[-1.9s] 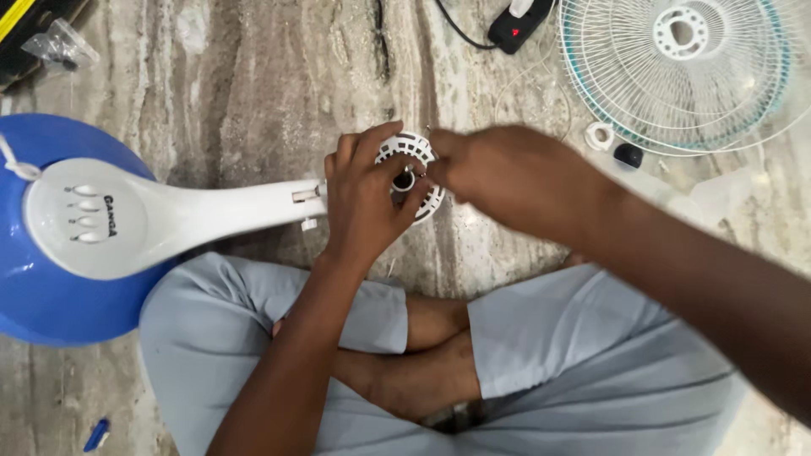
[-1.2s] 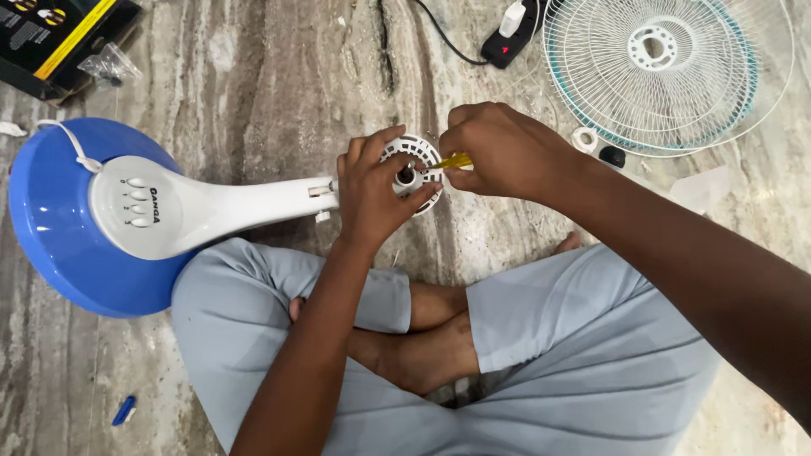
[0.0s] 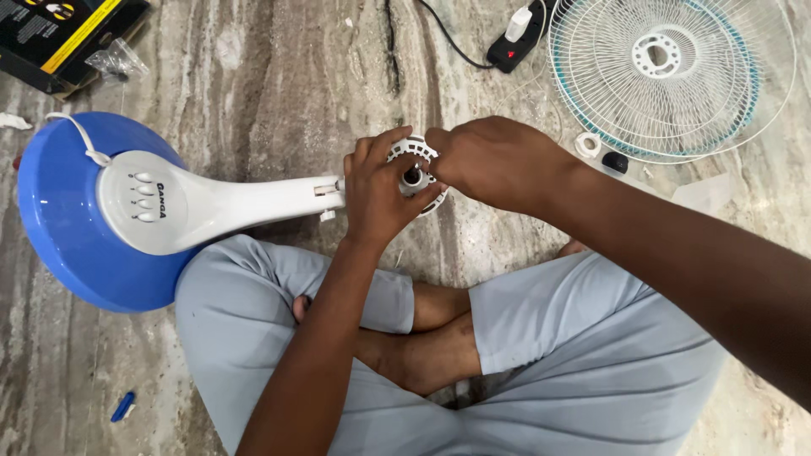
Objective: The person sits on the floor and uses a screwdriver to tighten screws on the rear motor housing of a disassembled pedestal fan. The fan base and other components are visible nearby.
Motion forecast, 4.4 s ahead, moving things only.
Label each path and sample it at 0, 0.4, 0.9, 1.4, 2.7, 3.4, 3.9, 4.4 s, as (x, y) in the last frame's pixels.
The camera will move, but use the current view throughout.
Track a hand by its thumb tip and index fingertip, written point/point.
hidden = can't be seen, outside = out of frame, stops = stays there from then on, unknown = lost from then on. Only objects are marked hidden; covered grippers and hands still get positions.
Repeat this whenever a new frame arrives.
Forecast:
left hand: (440, 188)/(422, 171) (432, 186)/(419, 169) (434, 188)/(418, 175) (442, 194)/(420, 148) (439, 204)/(425, 149) (438, 205)/(426, 148) (438, 206)/(421, 165) (436, 206)/(425, 147)
right hand: (461, 163)/(452, 157) (457, 179)/(473, 183) (444, 187)/(460, 166) (465, 166)/(450, 161) (459, 171)/(459, 167) (470, 164)/(484, 167) (454, 185)/(457, 172) (460, 176)/(470, 168)

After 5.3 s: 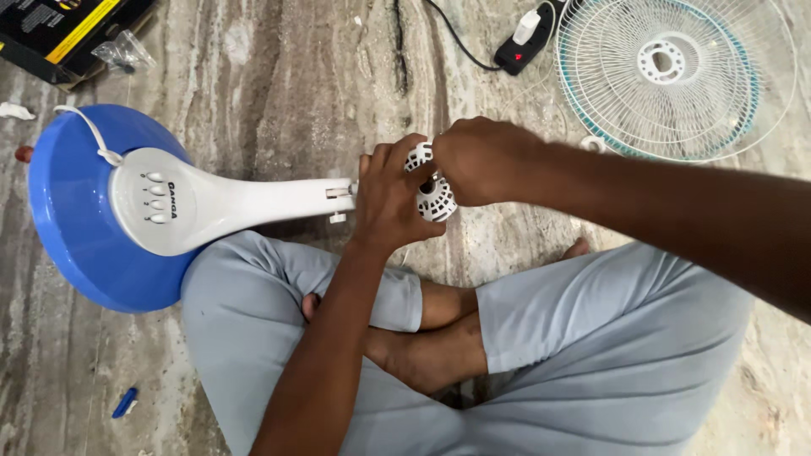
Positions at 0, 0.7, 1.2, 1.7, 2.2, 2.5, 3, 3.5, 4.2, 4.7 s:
left hand: (436, 220)/(438, 167) (444, 228)/(427, 135) (447, 229)/(426, 138) (447, 229)/(427, 140) (448, 226)/(427, 139) (446, 227)/(427, 140) (445, 226)/(426, 140) (447, 227)/(428, 142) (443, 226)/(427, 149) (443, 228)/(428, 150)
right hand: (464, 187)/(467, 170) (502, 194)/(497, 189) (502, 184)/(496, 175) (494, 184)/(506, 177) (497, 195)/(509, 192) (497, 196)/(515, 193) (494, 201)/(520, 197) (483, 185)/(503, 183) (457, 204)/(468, 187) (452, 199)/(459, 186)

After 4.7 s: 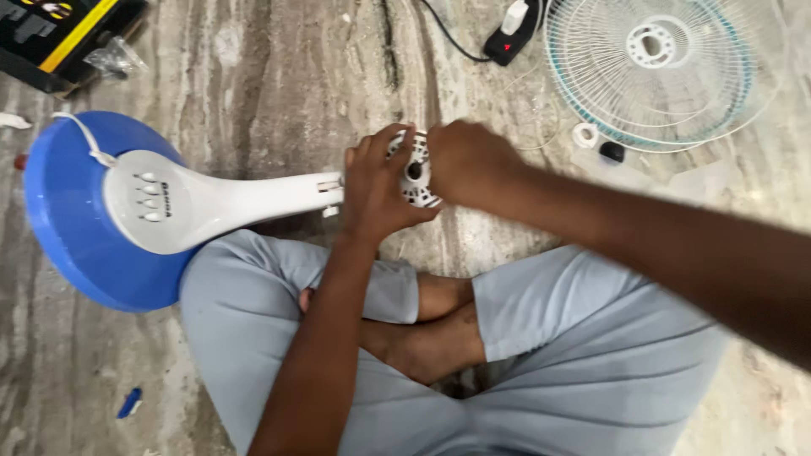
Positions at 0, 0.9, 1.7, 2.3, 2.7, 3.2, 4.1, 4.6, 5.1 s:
yellow-handled screwdriver: hidden (483, 168) (459, 148) (442, 147) (441, 149) (457, 135) (478, 166) (482, 164) (477, 172)
left hand: (433, 211)/(415, 131) (435, 223)/(391, 108) (432, 220)/(385, 110) (435, 217)/(392, 106) (432, 217)/(388, 106) (428, 222)/(385, 101) (412, 230)/(393, 101) (397, 218)/(388, 106) (407, 216)/(391, 135)
right hand: (440, 181)/(447, 167) (490, 184)/(482, 173) (446, 155)/(446, 147) (434, 149)/(437, 144) (437, 151)/(438, 149) (436, 136)/(434, 135) (439, 169)/(440, 176) (442, 168)/(442, 177) (454, 166)/(448, 191)

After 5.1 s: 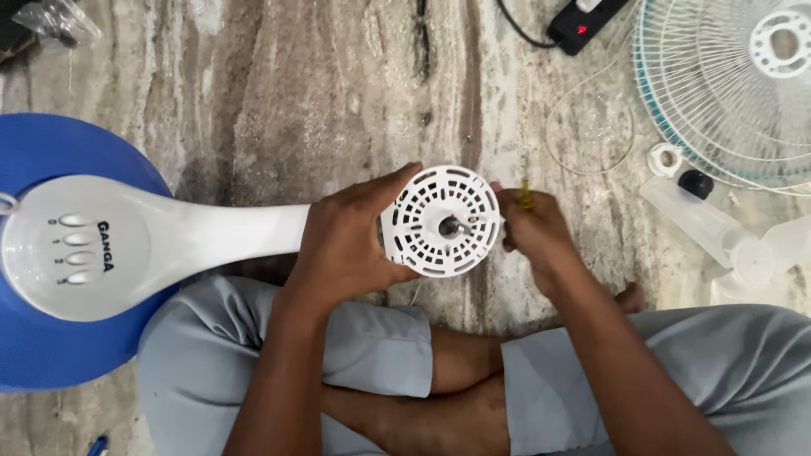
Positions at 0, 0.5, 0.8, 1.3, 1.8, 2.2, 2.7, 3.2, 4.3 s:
white fan body with blue base: (224, 236) (220, 221) (220, 216) (214, 214) (221, 217) (228, 218) stops
yellow-handled screwdriver: (525, 198) (533, 193) (526, 184) (522, 188) (496, 225) (507, 175) hidden hidden (541, 183)
left hand: (429, 268)/(416, 162) (422, 250)/(412, 153) (419, 252)/(414, 145) (416, 255)/(391, 125) (417, 179)/(387, 187) (439, 218)/(391, 160) (432, 193)/(392, 164) (434, 199)/(399, 175) (431, 189)/(389, 161)
right hand: (495, 187)/(483, 215) (496, 183)/(485, 188) (500, 167)/(495, 204) (493, 176)/(492, 210) (493, 175)/(467, 208) (517, 160)/(466, 177) (505, 160)/(470, 176) (489, 156)/(460, 174) (525, 204)/(510, 176)

